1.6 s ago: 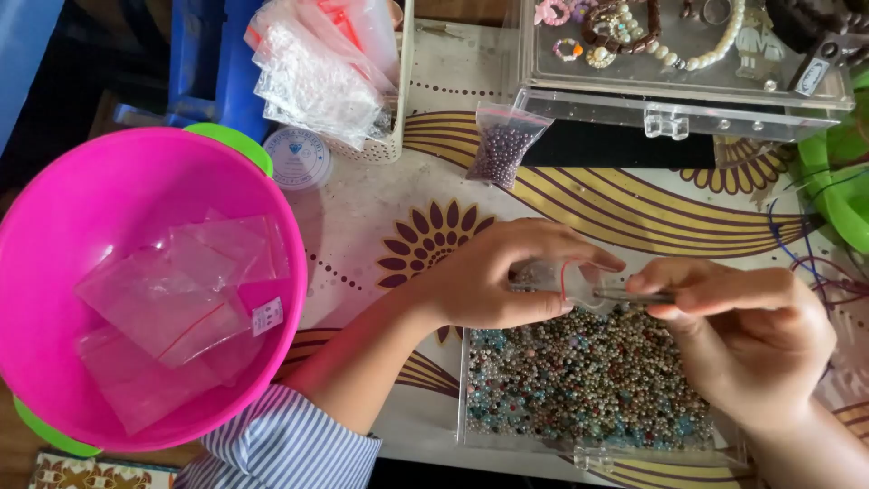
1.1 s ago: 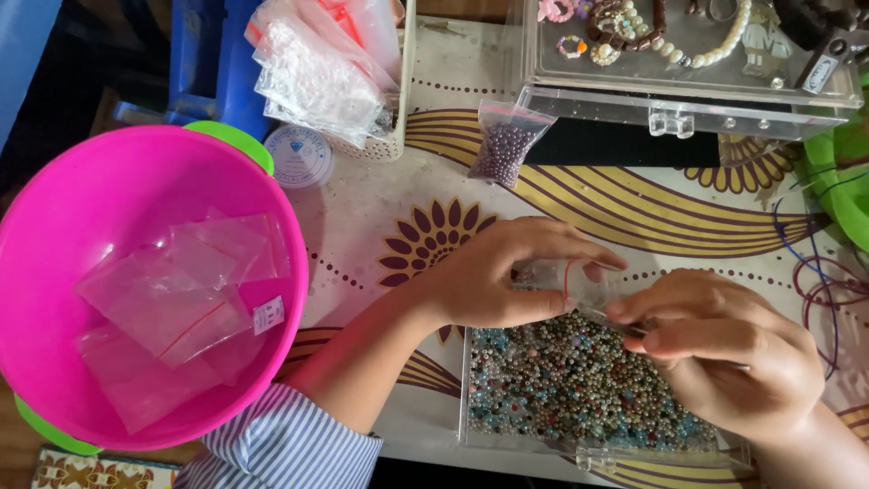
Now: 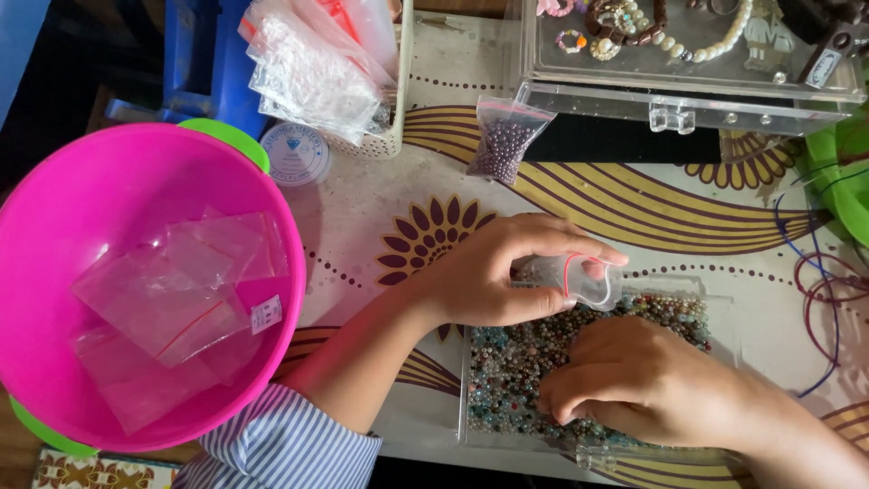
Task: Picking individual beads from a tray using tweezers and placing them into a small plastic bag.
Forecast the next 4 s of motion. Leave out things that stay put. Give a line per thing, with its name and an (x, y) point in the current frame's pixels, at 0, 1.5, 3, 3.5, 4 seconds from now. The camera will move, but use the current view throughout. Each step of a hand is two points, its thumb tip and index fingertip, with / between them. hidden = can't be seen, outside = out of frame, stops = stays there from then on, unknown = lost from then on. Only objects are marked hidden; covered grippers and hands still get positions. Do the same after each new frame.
small clear zip bag with red seal line: (565, 278) (563, 274) (560, 232) (562, 273) (563, 243)
left hand: (569, 298)/(617, 261) (566, 290)/(620, 247) (568, 269)/(606, 184) (566, 307)/(621, 256) (558, 282)/(587, 223)
right hand: (552, 416)/(556, 416) (587, 406)/(579, 414) (553, 395)/(558, 405) (693, 334)/(708, 318) (570, 405)/(562, 405)

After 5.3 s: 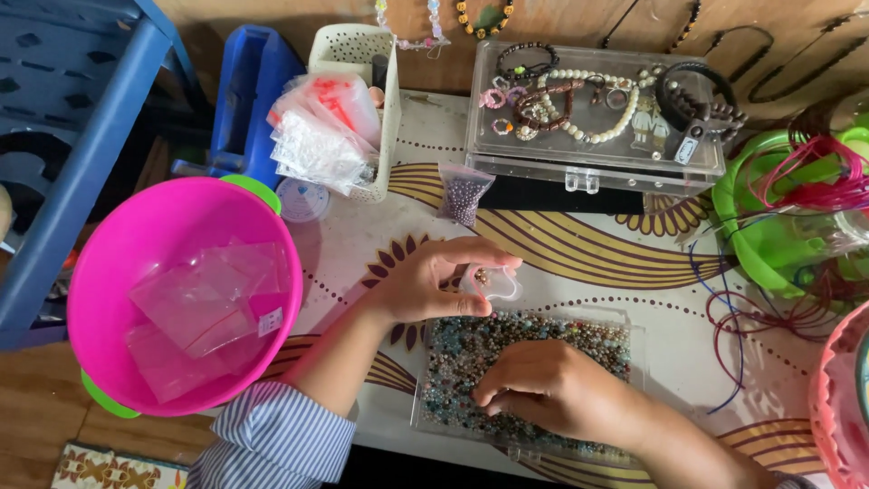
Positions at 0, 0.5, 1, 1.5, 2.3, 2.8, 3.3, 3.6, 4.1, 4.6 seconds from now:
small clear zip bag with red seal line: (492, 281) (487, 286) (497, 300) (490, 297) stops
metal tweezers: hidden hidden (574, 323) (520, 371) (507, 412) (512, 393) (498, 420) (494, 418) (484, 426) (490, 428)
left hand: (488, 313)/(514, 267) (489, 319)/(514, 270) (493, 332)/(518, 289) (494, 328)/(522, 285) (497, 329)/(529, 284) (499, 329)/(531, 283) (500, 328)/(532, 285) (499, 329)/(531, 286) (496, 332)/(530, 288) (497, 336)/(529, 291)
right hand: (484, 408)/(479, 405) (490, 402)/(490, 412) (585, 317)/(591, 298) (524, 378)/(509, 371) (502, 422)/(493, 413) (509, 403)/(508, 391) (496, 426)/(489, 409) (490, 426)/(478, 410) (481, 433)/(474, 418) (486, 436)/(474, 424)

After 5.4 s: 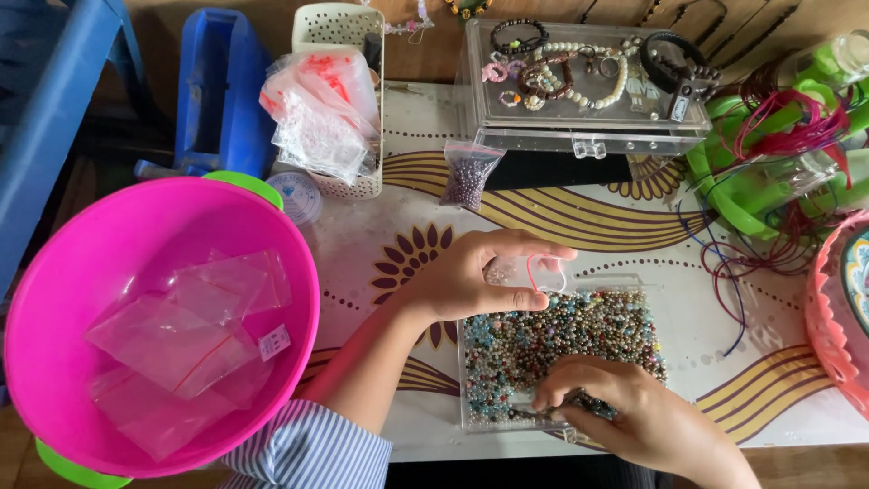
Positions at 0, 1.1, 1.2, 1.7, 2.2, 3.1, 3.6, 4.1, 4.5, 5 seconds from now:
small clear zip bag with red seal line: (527, 273) (526, 275) (527, 278) (526, 274) (522, 251) (521, 276) (524, 266) (524, 257) (525, 256) (526, 264)
metal tweezers: (557, 402) (557, 405) (604, 383) (620, 362) (557, 411) (660, 336) (584, 398) (575, 408) (595, 413) (637, 276)
left hand: (544, 309)/(568, 259) (545, 312)/(570, 261) (545, 315)/(569, 265) (545, 309)/(570, 252) (540, 276)/(561, 224) (532, 311)/(560, 267) (536, 303)/(558, 242) (546, 286)/(555, 235) (541, 291)/(559, 231) (548, 300)/(564, 237)
right hand: (557, 412)/(541, 405) (562, 410)/(559, 409) (602, 387)/(605, 391) (593, 376)/(610, 365) (559, 416)/(538, 403) (639, 331)/(675, 345) (590, 402)/(587, 397) (578, 407)/(565, 400) (601, 411)/(607, 421) (623, 279)/(652, 277)

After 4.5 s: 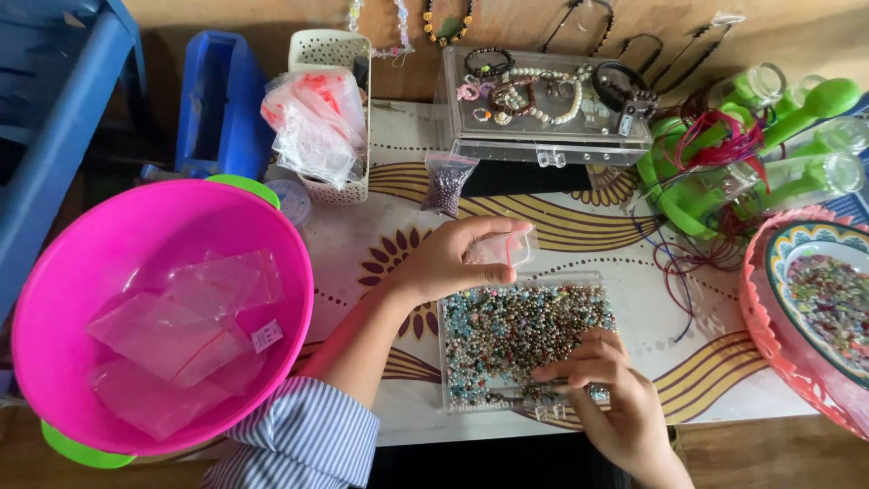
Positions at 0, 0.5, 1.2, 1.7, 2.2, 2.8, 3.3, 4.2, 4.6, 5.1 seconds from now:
small clear zip bag with red seal line: (498, 249) (500, 254) (501, 252) (499, 253) (501, 264) (499, 263) (502, 268) (508, 264) (507, 267) (510, 274)
metal tweezers: (563, 383) (592, 259) (540, 375) (521, 381) (581, 350) (529, 377) (547, 361) (549, 366) (540, 369) (600, 296)
left hand: (512, 275)/(528, 228) (519, 281)/(532, 232) (516, 272)/(535, 246) (515, 272)/(531, 246) (518, 288)/(532, 255) (516, 288)/(529, 255) (519, 295)/(535, 258) (524, 292)/(540, 257) (524, 296)/(540, 258) (531, 310)/(543, 259)
right hand: (568, 382)/(573, 389) (581, 263)/(603, 258) (536, 379)/(536, 372) (526, 381)/(513, 374) (578, 355)/(591, 363) (525, 380)/(517, 374) (552, 362)/(551, 369) (544, 368)/(538, 366) (538, 367)/(526, 364) (594, 300)/(611, 296)

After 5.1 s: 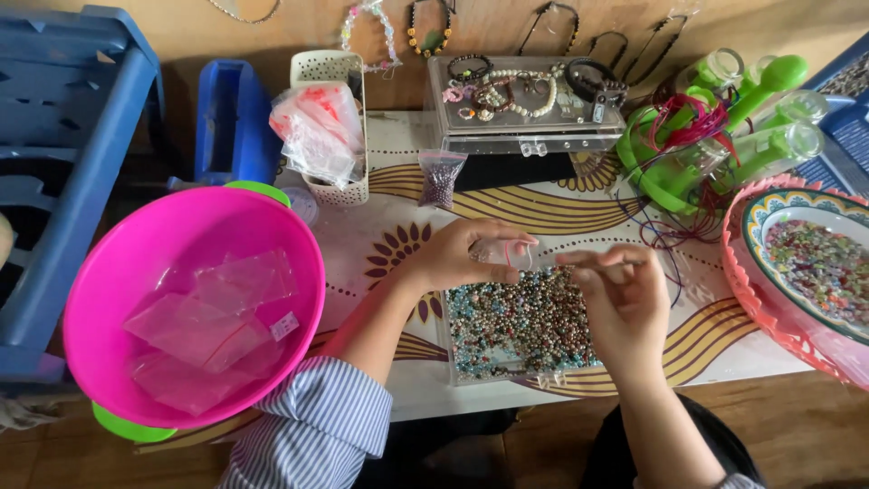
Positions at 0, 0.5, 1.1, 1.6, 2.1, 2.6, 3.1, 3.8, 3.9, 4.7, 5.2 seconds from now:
small clear zip bag with red seal line: (501, 253) (507, 255) (492, 238) (507, 233) (521, 251) (515, 257) (516, 264) (524, 275) (521, 273) (524, 276) (526, 279)
metal tweezers: (584, 265) (614, 269) (539, 326) (538, 327) (561, 342) (544, 365) (552, 374) (610, 277) (622, 295) (558, 373) (622, 310)
left hand: (522, 282)/(531, 238) (526, 282)/(535, 241) (519, 258)/(521, 223) (524, 252)/(525, 220) (535, 271)/(544, 240) (531, 275)/(541, 247) (534, 287)/(546, 253) (536, 308)/(554, 265) stops
right hand: (579, 270)/(593, 264) (598, 281)/(606, 261) (533, 333)/(534, 322) (532, 334)/(533, 321) (559, 348)/(556, 341) (553, 365)/(537, 359) (555, 377)/(544, 372) (600, 286)/(613, 281) (607, 304)/(622, 297) (559, 371)/(545, 369) (616, 315)/(629, 312)

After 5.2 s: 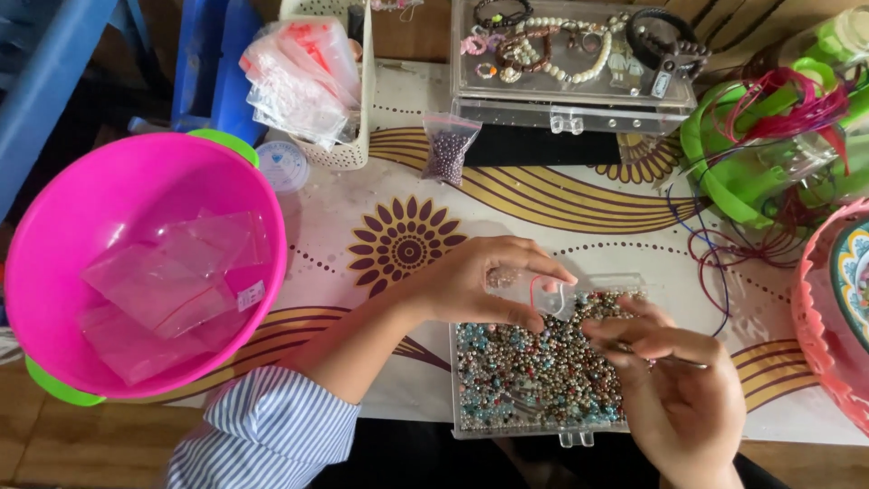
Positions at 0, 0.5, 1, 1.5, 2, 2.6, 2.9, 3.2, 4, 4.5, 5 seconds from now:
metal tweezers: (638, 352) (545, 394) (623, 340) (566, 385) (580, 386) (587, 356) (546, 361) (551, 362) (549, 363) (540, 358) (615, 355)
right hand: (629, 355)/(645, 357) (554, 399)/(550, 394) (613, 337)/(632, 350) (563, 386)/(561, 388) (584, 384)/(587, 390) (574, 361)/(591, 361) (536, 360)/(550, 369) (540, 358)/(555, 370) (546, 366)/(533, 363) (541, 358)/(529, 358) (597, 358)/(623, 367)

